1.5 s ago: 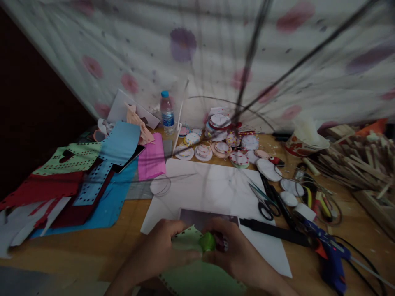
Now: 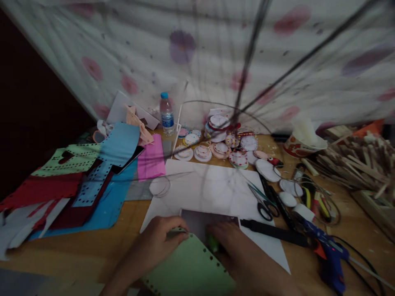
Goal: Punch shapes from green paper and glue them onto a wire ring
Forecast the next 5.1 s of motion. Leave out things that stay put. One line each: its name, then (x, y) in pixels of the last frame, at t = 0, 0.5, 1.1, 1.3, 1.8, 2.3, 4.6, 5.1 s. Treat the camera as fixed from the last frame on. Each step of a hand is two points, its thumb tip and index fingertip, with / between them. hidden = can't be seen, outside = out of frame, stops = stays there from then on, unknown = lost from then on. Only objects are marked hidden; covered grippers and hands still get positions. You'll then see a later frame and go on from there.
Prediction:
green paper sheet with punched edges: (187, 267) (194, 267) (196, 272) (196, 272) (192, 268) (182, 245) hidden hidden
small green craft punch: (212, 243) (217, 229) (212, 245) (210, 247) (207, 242) (213, 223) (197, 254) (212, 230)
left hand: (187, 234)/(191, 238) (190, 235)/(195, 239) (196, 239)/(203, 245) (198, 239)/(205, 246) (193, 226)/(197, 231) (164, 225)/(172, 227) unknown
right hand: (220, 251)/(209, 247) (214, 238)/(210, 224) (212, 264)/(208, 248) (211, 266)/(202, 246) (208, 257)/(205, 245) (213, 229)/(211, 219) (198, 268)/(193, 245) (211, 240)/(205, 230)

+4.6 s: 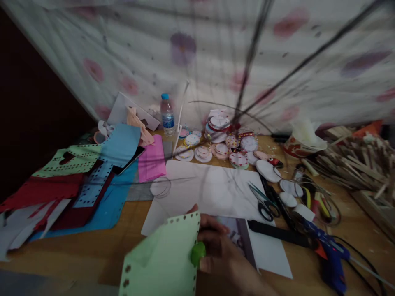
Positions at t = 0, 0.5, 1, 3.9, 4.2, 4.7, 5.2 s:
green paper sheet with punched edges: hidden hidden (180, 246) (215, 243) (214, 246) (210, 244) (210, 244)
small green craft punch: (198, 253) (213, 229) (219, 227) (244, 202) stops
black utility knife: (276, 233) (276, 233) (276, 233) (264, 230) (255, 231) (267, 226) (267, 226)
right hand: (200, 267)/(194, 245) (212, 239)/(205, 230) (216, 237)/(211, 223) (269, 237)/(259, 222) (260, 237)/(250, 221) (218, 229)/(212, 213) (220, 220)/(209, 216)

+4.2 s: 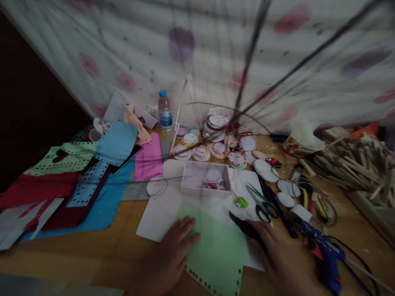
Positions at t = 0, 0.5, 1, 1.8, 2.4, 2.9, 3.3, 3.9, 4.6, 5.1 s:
green paper sheet with punched edges: (211, 247) (206, 245) (206, 245) (200, 240) (204, 238) (206, 240) (207, 240) (200, 238) (205, 252) (209, 245)
black utility knife: (253, 233) (266, 228) stops
left hand: (177, 251)/(202, 234) (188, 235)/(196, 231) (192, 218)/(195, 216) (175, 218)/(187, 210) (211, 243)/(207, 214) (195, 233)/(194, 207) (193, 233)/(201, 211) (184, 237)/(179, 207) (180, 241)/(195, 222) (195, 233)/(203, 209)
right hand: (257, 238)/(248, 222) (216, 229)/(210, 213) (217, 221)/(206, 217) (220, 237)/(207, 217) (220, 238)/(206, 216) (227, 246)/(222, 221) (234, 250)/(227, 230) (220, 249)/(224, 221) (231, 251)/(224, 241) (241, 231)/(236, 222)

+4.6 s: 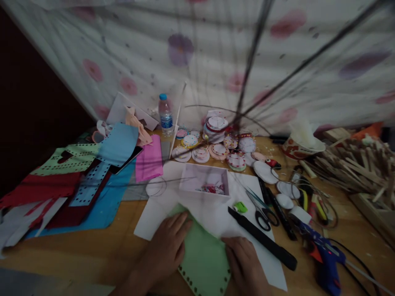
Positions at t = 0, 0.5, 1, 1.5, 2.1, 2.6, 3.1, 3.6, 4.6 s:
green paper sheet with punched edges: (202, 252) (207, 245) (208, 248) (208, 231) (201, 244) (192, 246) (191, 248) (193, 249) (189, 247)
black utility knife: (262, 238) (262, 238) (256, 224) (239, 222) (232, 227) (236, 227) (219, 230) (211, 230) (208, 243)
left hand: (178, 241)/(193, 223) (193, 234)/(201, 210) (196, 236)/(203, 209) (197, 220)/(199, 196) (190, 236)/(198, 209) (195, 232)/(200, 207) (194, 231)/(196, 199) (192, 223)/(192, 195) (194, 220)/(194, 193)
right hand: (228, 252)/(221, 242) (238, 232)/(233, 223) (262, 230)/(248, 212) (238, 225)/(231, 208) (233, 218)/(235, 215) (220, 242)/(221, 230) (200, 212)/(206, 201) (199, 212)/(199, 203) (199, 221)/(193, 211)

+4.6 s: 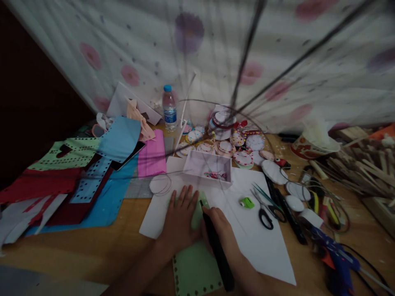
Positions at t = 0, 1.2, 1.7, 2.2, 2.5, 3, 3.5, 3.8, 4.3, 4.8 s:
green paper sheet with punched edges: (195, 249) (197, 249) (198, 250) (198, 249) (197, 252) (193, 242) (190, 241) (192, 245) stops
black utility knife: (217, 248) (225, 276) (241, 266) (254, 258) (261, 253) (256, 239) stops
left hand: (200, 221)/(199, 193) (200, 214)/(200, 192) (200, 214)/(200, 193) (200, 216)/(200, 194) (198, 225)/(194, 201) (201, 226)/(195, 201) (211, 269)/(200, 204) (212, 274)/(201, 208) unknown
right hand: (206, 222)/(199, 211) (226, 282)/(216, 266) unknown

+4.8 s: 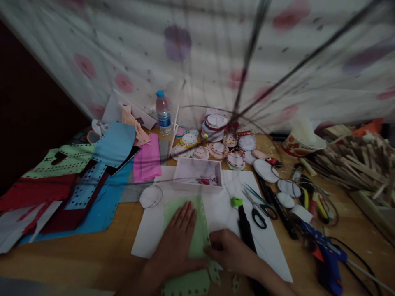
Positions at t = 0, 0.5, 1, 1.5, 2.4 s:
green paper sheet with punched edges: (187, 247) (187, 257) (186, 265) (185, 266) (188, 241)
left hand: (207, 266)/(199, 212) (195, 220)/(193, 211) (203, 226)/(204, 235) (200, 228)/(195, 222) (195, 220)/(201, 203)
right hand: (211, 252)/(217, 259) (204, 223)/(209, 230) (209, 228)/(213, 239) (209, 229)/(208, 235) (207, 214)/(207, 216)

